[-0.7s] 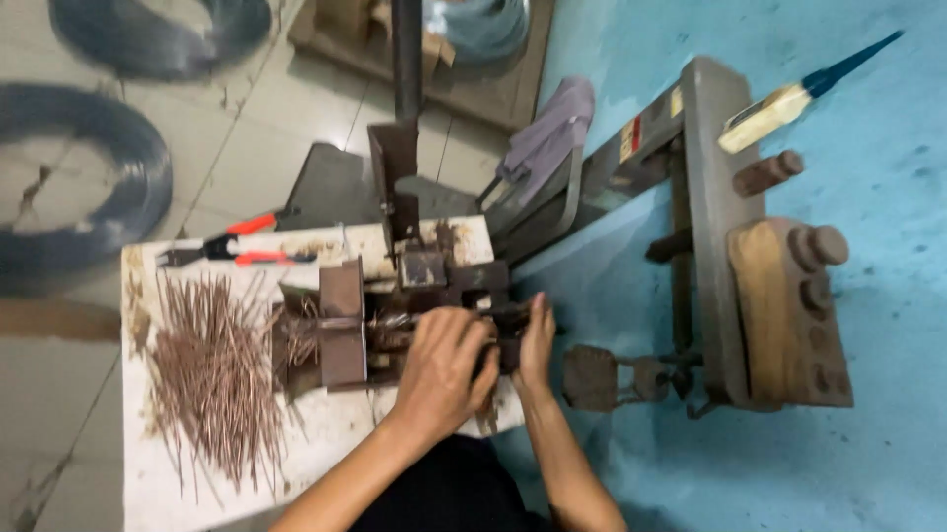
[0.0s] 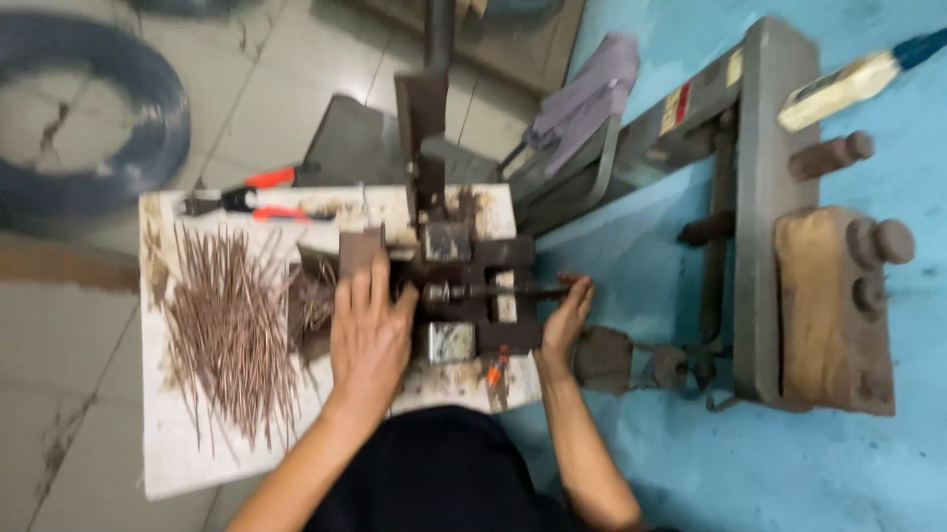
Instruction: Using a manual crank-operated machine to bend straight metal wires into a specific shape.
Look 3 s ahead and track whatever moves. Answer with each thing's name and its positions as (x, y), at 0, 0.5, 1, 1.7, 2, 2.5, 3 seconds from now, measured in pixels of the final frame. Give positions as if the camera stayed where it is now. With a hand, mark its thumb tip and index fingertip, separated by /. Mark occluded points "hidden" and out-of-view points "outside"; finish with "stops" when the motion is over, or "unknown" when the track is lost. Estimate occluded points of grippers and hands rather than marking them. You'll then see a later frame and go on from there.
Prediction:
left hand: (401, 310)/(406, 295) (385, 304)/(391, 281) (407, 292)/(385, 267) (358, 308)/(345, 282) (334, 322)/(336, 294) (277, 322)/(268, 305) (240, 303)/(240, 299)
right hand: (587, 275)/(571, 274) (585, 285)/(562, 280) (586, 283)/(565, 280) (588, 276)/(566, 280) (587, 275)/(569, 275) (355, 357)/(345, 309) (342, 355)/(339, 318)

